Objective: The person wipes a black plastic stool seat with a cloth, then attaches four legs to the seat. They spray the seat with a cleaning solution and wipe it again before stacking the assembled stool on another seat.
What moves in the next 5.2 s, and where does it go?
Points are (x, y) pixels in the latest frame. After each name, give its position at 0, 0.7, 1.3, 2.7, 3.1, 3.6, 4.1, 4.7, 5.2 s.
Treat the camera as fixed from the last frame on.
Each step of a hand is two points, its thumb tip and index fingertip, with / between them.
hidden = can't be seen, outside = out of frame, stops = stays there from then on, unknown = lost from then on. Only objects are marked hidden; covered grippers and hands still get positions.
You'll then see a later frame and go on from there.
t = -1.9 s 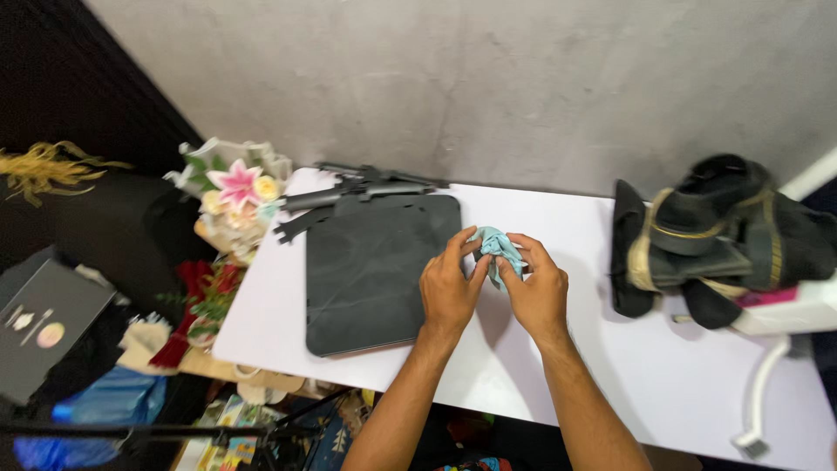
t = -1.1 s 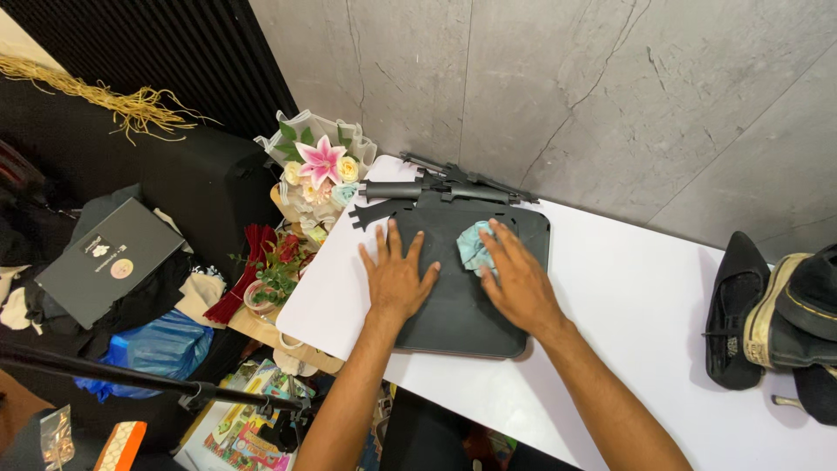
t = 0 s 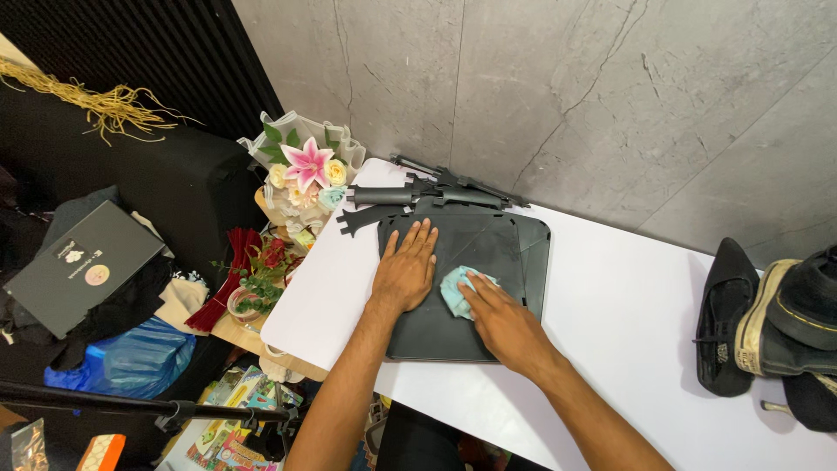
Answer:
light blue cloth: (462, 290) (458, 257) (473, 217) (426, 219) (497, 215) (435, 267) (502, 237) (468, 292) (447, 263)
black plastic stool seat: (455, 285) (453, 282) (460, 277) (466, 274) stops
left hand: (433, 258)/(433, 228) (434, 257)/(434, 226) (435, 255)/(435, 225) (405, 243)/(396, 221) (405, 240)/(396, 217) (401, 240)/(395, 218) stops
right hand: (475, 316)/(462, 285) (469, 282)/(458, 251) (481, 237)/(476, 211) (436, 239)/(429, 215) (501, 236)/(500, 209) (448, 292)/(438, 261) (507, 259)/(506, 227) (481, 319)/(470, 284) (459, 286)/(447, 253)

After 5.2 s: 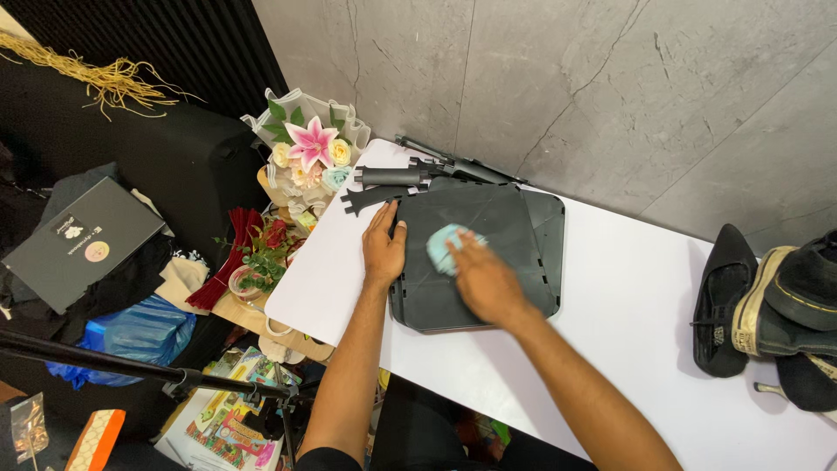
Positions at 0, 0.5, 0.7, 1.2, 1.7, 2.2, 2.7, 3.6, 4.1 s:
light blue cloth: (449, 247) (491, 288) (505, 242) (431, 244) (463, 266) (423, 209) (492, 189) (441, 219) (500, 203)
right hand: (460, 270)/(449, 238) (504, 315)/(490, 280) (517, 264)/(510, 235) (447, 267)/(433, 236) (478, 293)/(463, 257) (437, 227)/(423, 201) (502, 212)/(496, 181) (452, 246)/(442, 214) (507, 225)/(504, 197)

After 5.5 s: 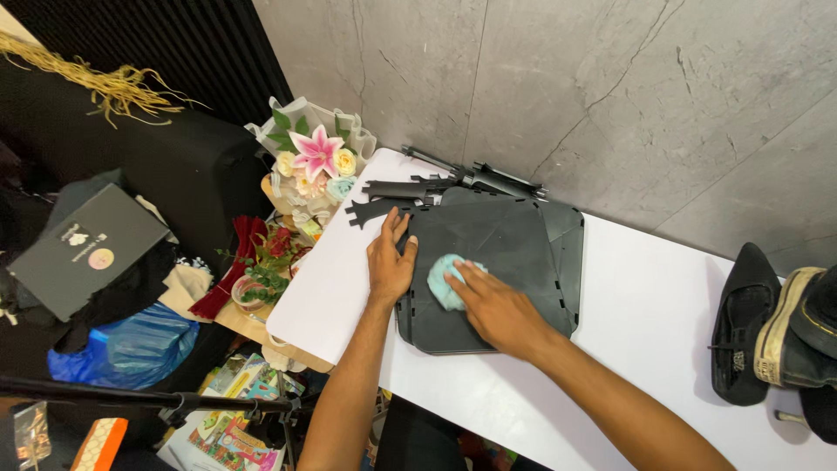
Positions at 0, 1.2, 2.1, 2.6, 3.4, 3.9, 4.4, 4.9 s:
light blue cloth: (450, 280) (485, 299) (454, 305) (497, 228) (478, 206) (438, 224) (531, 223) (669, 194)
black plastic stool seat: (481, 275) (484, 273) (482, 272) (482, 269) (484, 272) (487, 268) (490, 274) (549, 253)
left hand: (413, 239)/(394, 207) (416, 240)/(399, 210) (413, 238)/(396, 208) (415, 238)/(396, 207) (414, 239)/(389, 204) (413, 238)/(390, 206) (424, 222)/(412, 188) (498, 201)/(465, 154)
right hand: (474, 309)/(452, 274) (511, 331)/(488, 293) (482, 336)/(453, 298) (510, 252)/(499, 220) (494, 230)/(484, 200) (452, 251)/(440, 220) (541, 243)/(541, 218) (668, 226)/(700, 180)

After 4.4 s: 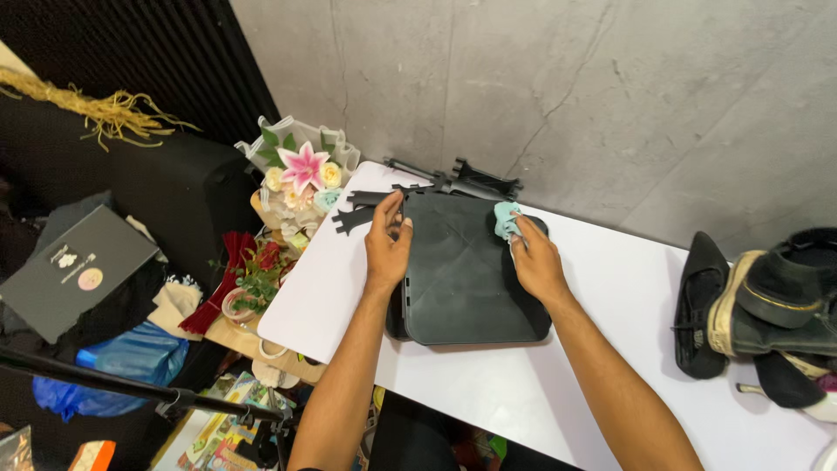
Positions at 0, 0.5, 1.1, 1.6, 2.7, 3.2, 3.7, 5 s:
light blue cloth: (507, 221) (621, 184) (555, 196) (647, 192) (632, 212) (681, 257) (678, 283) (669, 305)
black plastic stool seat: (471, 268) (515, 237) (541, 229) (513, 216) (525, 186) (583, 202) (576, 243) (559, 281)
stack of black plastic stool seats: (519, 227) (519, 227) (519, 227) (519, 227) (519, 227) (465, 290) (443, 279) (408, 273)
left hand: (408, 222)/(397, 192) (466, 191)/(436, 151) (508, 218)/(483, 194) (412, 192)/(405, 174) (398, 230)/(401, 218) (532, 350)/(563, 324) (508, 352)/(524, 308) (491, 254)/(495, 253)
right hand: (516, 238)/(516, 216) (617, 210)/(639, 169) (544, 220)/(547, 188) (638, 225)/(659, 184) (616, 230)/(632, 204) (661, 263)/(678, 239) (662, 289)/(672, 266) (672, 309)/(669, 290)

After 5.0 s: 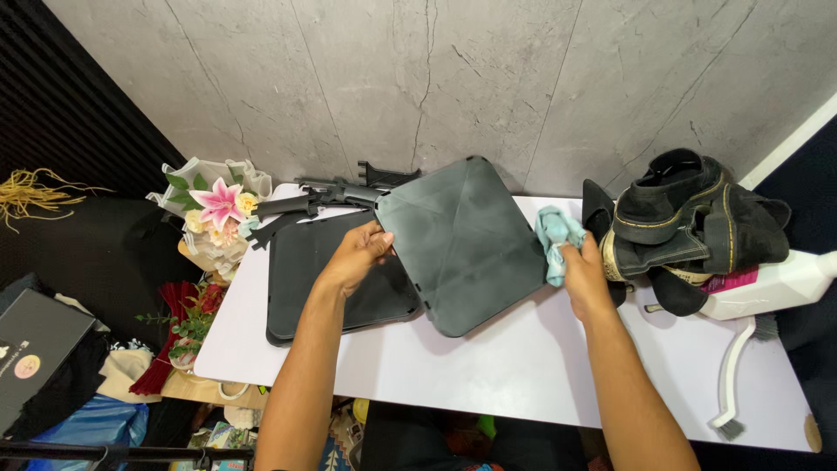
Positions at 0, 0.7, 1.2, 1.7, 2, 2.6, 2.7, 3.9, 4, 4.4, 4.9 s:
light blue cloth: (557, 241) (547, 266) (532, 257) (549, 238) (478, 230) (337, 241) (322, 246) stops
black plastic stool seat: (463, 245) (486, 258) (472, 254) (475, 254) (463, 249) stops
black plastic stool leg: (358, 195) (358, 195) (358, 195) (358, 195) (358, 195) (358, 195) (362, 190) (444, 187) (462, 181) (507, 176) (523, 168)
left hand: (394, 235)/(400, 234) (437, 248)/(426, 223) (430, 266)/(437, 236) (438, 261)/(436, 236) (450, 232)/(447, 221) (336, 238)/(325, 221) (318, 242)/(307, 226) (414, 193)/(415, 181) (430, 197)/(431, 189) (474, 207)/(478, 196) (489, 231)/(484, 214)
right hand: (563, 243)/(560, 228) (554, 271)/(563, 259) (540, 268)/(546, 257) (575, 247)/(585, 229) (501, 231)/(511, 224) (389, 226)/(390, 215) (387, 211)/(389, 199) (460, 174)/(463, 167) (472, 166)/(481, 147) (500, 182)/(501, 184) (520, 174)/(533, 181)

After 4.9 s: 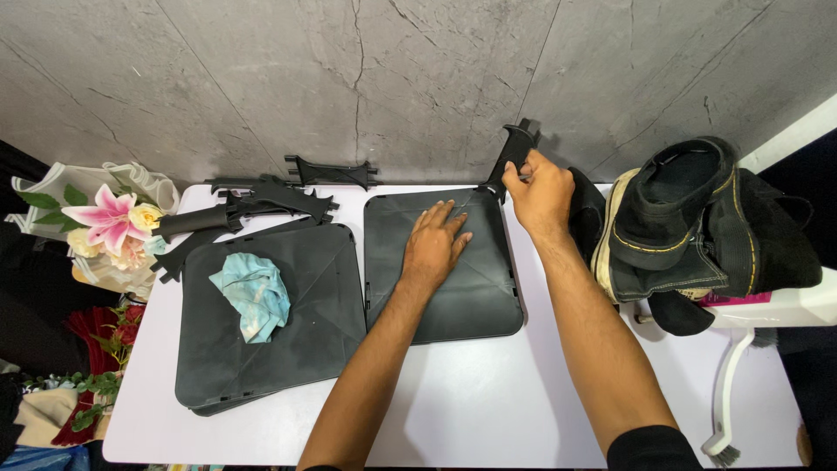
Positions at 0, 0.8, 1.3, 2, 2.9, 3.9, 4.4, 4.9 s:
black plastic stool leg: (511, 157) (499, 159) (498, 165) (499, 171) stops
black plastic stool leg: (195, 221) (195, 221) (195, 221) (195, 221) (195, 221) (225, 209) (249, 184) (332, 183)
left hand: (471, 236)/(463, 213) (471, 238)/(464, 216) (469, 240)/(463, 218) (469, 240)/(463, 219) (441, 231)/(429, 206) (213, 208)/(220, 201) (254, 197)/(244, 182) (349, 189)/(339, 190)
right hand: (507, 164)/(524, 173) (495, 167)/(505, 168) (493, 174)/(502, 171) (496, 179)/(504, 174) (460, 222)/(478, 193) (369, 232)/(379, 194) (407, 214)/(420, 182) (380, 198)/(371, 178)

